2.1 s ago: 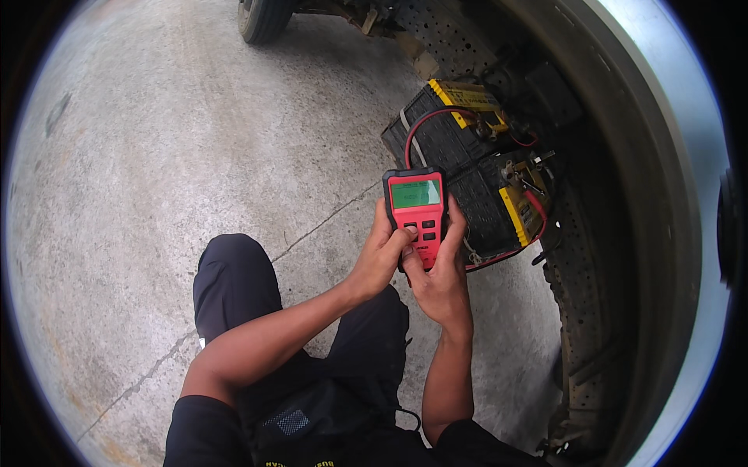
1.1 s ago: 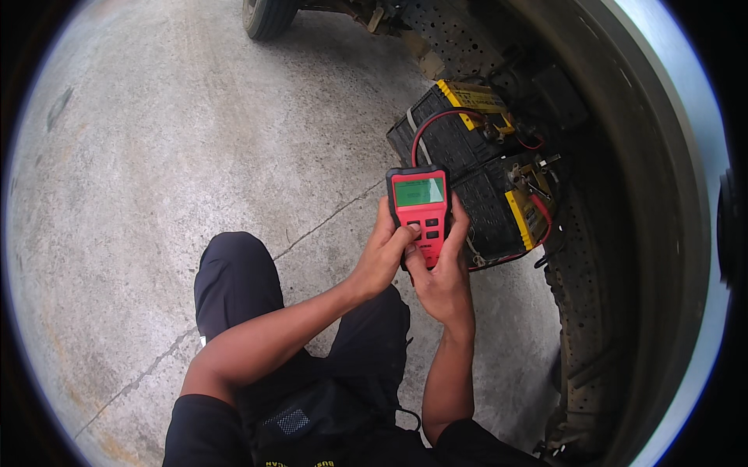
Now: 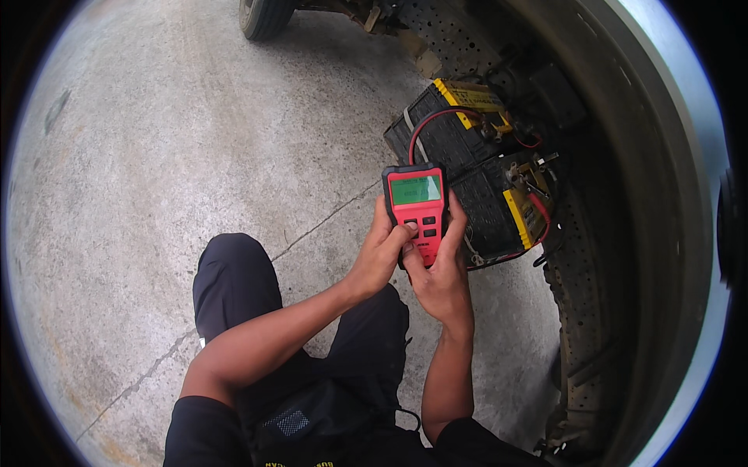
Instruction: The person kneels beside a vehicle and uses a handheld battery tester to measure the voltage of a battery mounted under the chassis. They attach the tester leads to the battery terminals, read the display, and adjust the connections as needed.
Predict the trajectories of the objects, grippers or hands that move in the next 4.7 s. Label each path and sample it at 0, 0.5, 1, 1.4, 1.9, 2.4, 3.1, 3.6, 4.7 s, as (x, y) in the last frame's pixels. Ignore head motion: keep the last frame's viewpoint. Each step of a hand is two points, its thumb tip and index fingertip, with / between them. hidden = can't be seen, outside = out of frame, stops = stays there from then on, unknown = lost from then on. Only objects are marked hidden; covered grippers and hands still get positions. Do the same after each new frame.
left hand: (410, 224)/(409, 194) (411, 223)/(409, 196) (411, 225)/(409, 195) (412, 226)/(410, 197) (410, 230)/(409, 189) (413, 226)/(411, 198) (404, 247)/(408, 189) (408, 235)/(409, 192) (418, 231)/(413, 182)
right hand: (414, 241)/(449, 191) (414, 242)/(449, 193) (414, 242)/(451, 192) (415, 244)/(453, 195) (415, 244)/(452, 195) (414, 245)/(453, 195) (417, 246)/(453, 194) (415, 245)/(456, 192) (469, 239)/(469, 204)

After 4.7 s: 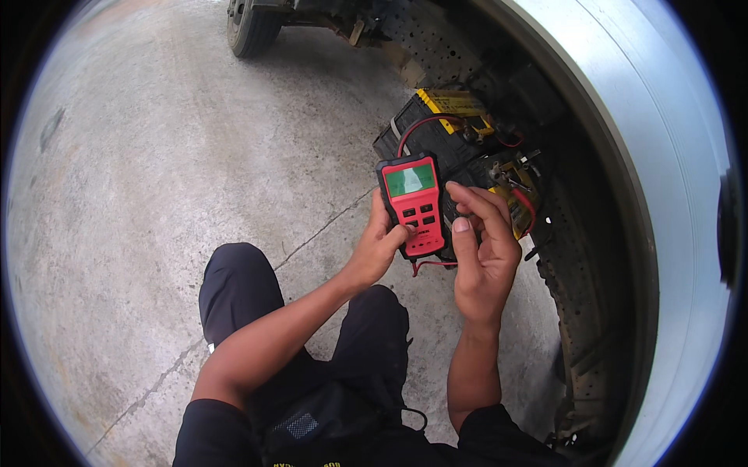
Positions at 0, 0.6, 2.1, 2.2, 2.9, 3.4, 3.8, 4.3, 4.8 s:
red handheld battery tester: (415, 204) (413, 209) (420, 216) (419, 217) (433, 179) (438, 197) (439, 204) (437, 198) (446, 204)
red alligator clamp: (520, 196) (518, 191) (517, 186) (516, 187) hidden hidden (522, 184) (512, 170) (501, 155)
left hand: (410, 229)/(402, 185) (412, 230)/(402, 188) (417, 238)/(408, 195) (416, 238)/(407, 195) (432, 199)/(413, 162) (440, 216)/(420, 170) (444, 220)/(426, 178) (441, 220)/(426, 180) (449, 224)/(433, 185)
right hand: (455, 230)/(453, 198) (516, 196)/(523, 172) (519, 187)/(521, 162) (519, 187)/(522, 162) (523, 184)/(510, 181) (528, 163)/(536, 162) (522, 164)/(520, 180) (527, 154)/(535, 166) (502, 146)/(521, 149)

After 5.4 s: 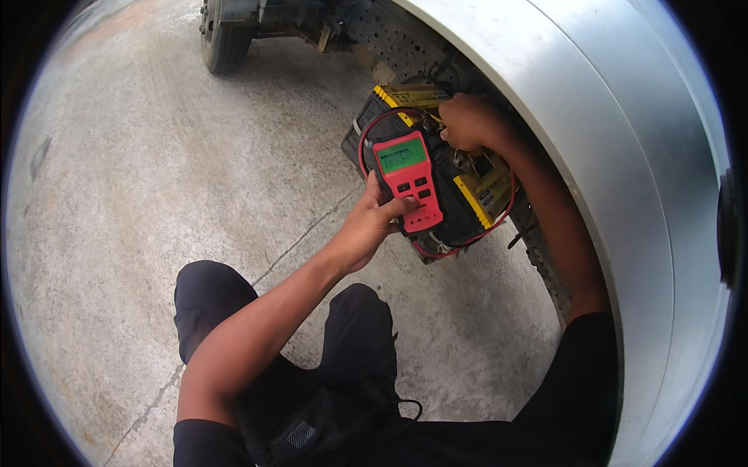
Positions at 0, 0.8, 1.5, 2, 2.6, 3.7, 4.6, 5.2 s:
red handheld battery tester: (408, 181) (405, 184) (427, 191) (429, 188) (436, 187) (430, 198) (426, 197) (418, 217)
left hand: (414, 204)/(400, 169) (407, 206)/(394, 175) (424, 211)/(417, 173) (429, 210)/(415, 171) (417, 208)/(403, 182) (380, 182)/(379, 174) (421, 217)/(391, 160) (423, 237)/(389, 193)
right hand: (449, 136)/(457, 127) (455, 188)/(454, 176) (442, 208)/(435, 180) (446, 208)/(439, 178) (448, 207)/(442, 176) (446, 214)/(437, 181) (443, 214)/(435, 184) (444, 226)/(428, 197)

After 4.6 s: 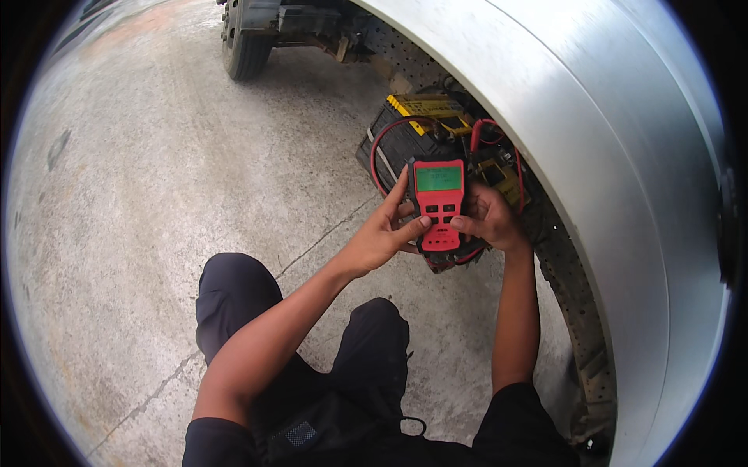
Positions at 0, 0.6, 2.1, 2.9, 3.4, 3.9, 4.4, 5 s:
red handheld battery tester: (438, 203) (430, 224) (425, 236) stops
left hand: (431, 222)/(405, 167) (433, 243)/(403, 200) (430, 255)/(403, 218) stops
right hand: (454, 221)/(448, 192) (455, 233)/(441, 205) (453, 253)/(438, 212) stops

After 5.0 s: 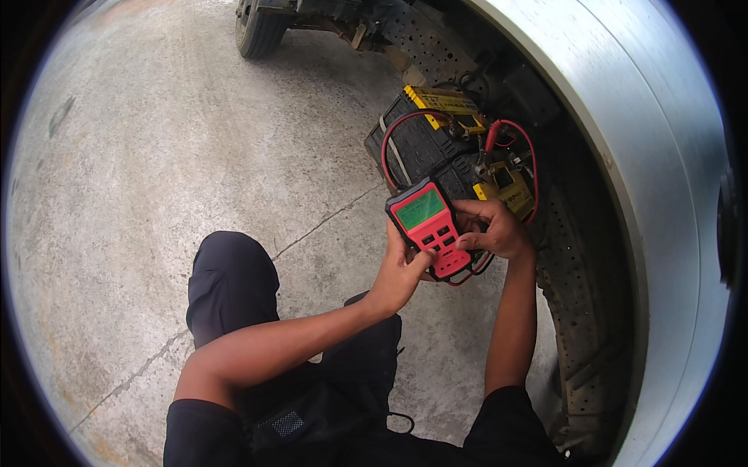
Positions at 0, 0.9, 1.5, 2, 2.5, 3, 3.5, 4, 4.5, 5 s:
red handheld battery tester: (430, 229) (430, 229) (430, 228) (430, 227) (428, 216) (405, 203) (396, 187) (394, 186) (395, 197) (401, 216)
red alligator clamp: (491, 138) (491, 138) (491, 138) (491, 138) (491, 138) (491, 138) (491, 138) (501, 146) (535, 150) hidden
left hand: (431, 251)/(409, 206) (431, 249)/(409, 209) (430, 249)/(409, 205) (431, 247)/(411, 205) (428, 237)/(409, 197) (410, 224)/(387, 183) (395, 203)/(384, 164) (386, 199)/(390, 170) (385, 213)/(399, 192) (399, 230)/(411, 214)
right hand: (457, 251)/(443, 209) (457, 250)/(443, 209) (457, 248)/(442, 209) (458, 248)/(443, 211) (459, 223)/(451, 196) (480, 201)/(471, 201) (459, 137)/(494, 135) (476, 138)/(497, 147) (532, 135)/(541, 145) (533, 161)/(550, 163)

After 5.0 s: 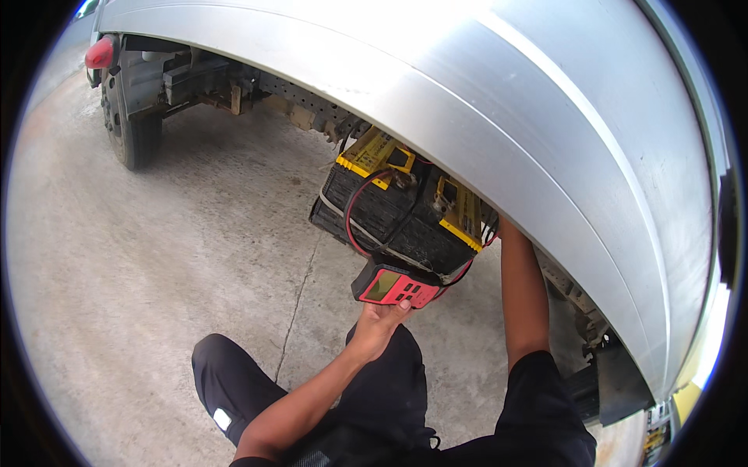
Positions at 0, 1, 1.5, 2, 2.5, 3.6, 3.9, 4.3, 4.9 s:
red handheld battery tester: (396, 286) (396, 290) (381, 310) (383, 328) (353, 316) (322, 307) (337, 290) (355, 276) (350, 278)
red alligator clamp: hidden hidden (452, 281) (428, 297) (433, 297) (473, 263) (492, 205) hidden hidden
black alligator clamp: hidden hidden (428, 291) (405, 294) (357, 274) (347, 297) (363, 282) hidden hidden
left hand: (405, 301)/(402, 278) (402, 306)/(405, 290) (375, 311)/(397, 286) (373, 337)/(386, 320) (337, 327)/(364, 299) (306, 310)/(339, 277) (327, 295)/(346, 265) (351, 284)/(361, 268) (345, 287)/(352, 264)
right hand: (472, 163)/(486, 155) (473, 176)/(483, 173) (432, 280)/(433, 281) (413, 319)/(414, 292) (437, 298)/(430, 268) (470, 265)/(454, 267) (493, 201)/(479, 192) (452, 149)/(446, 138) (430, 149)/(427, 141)

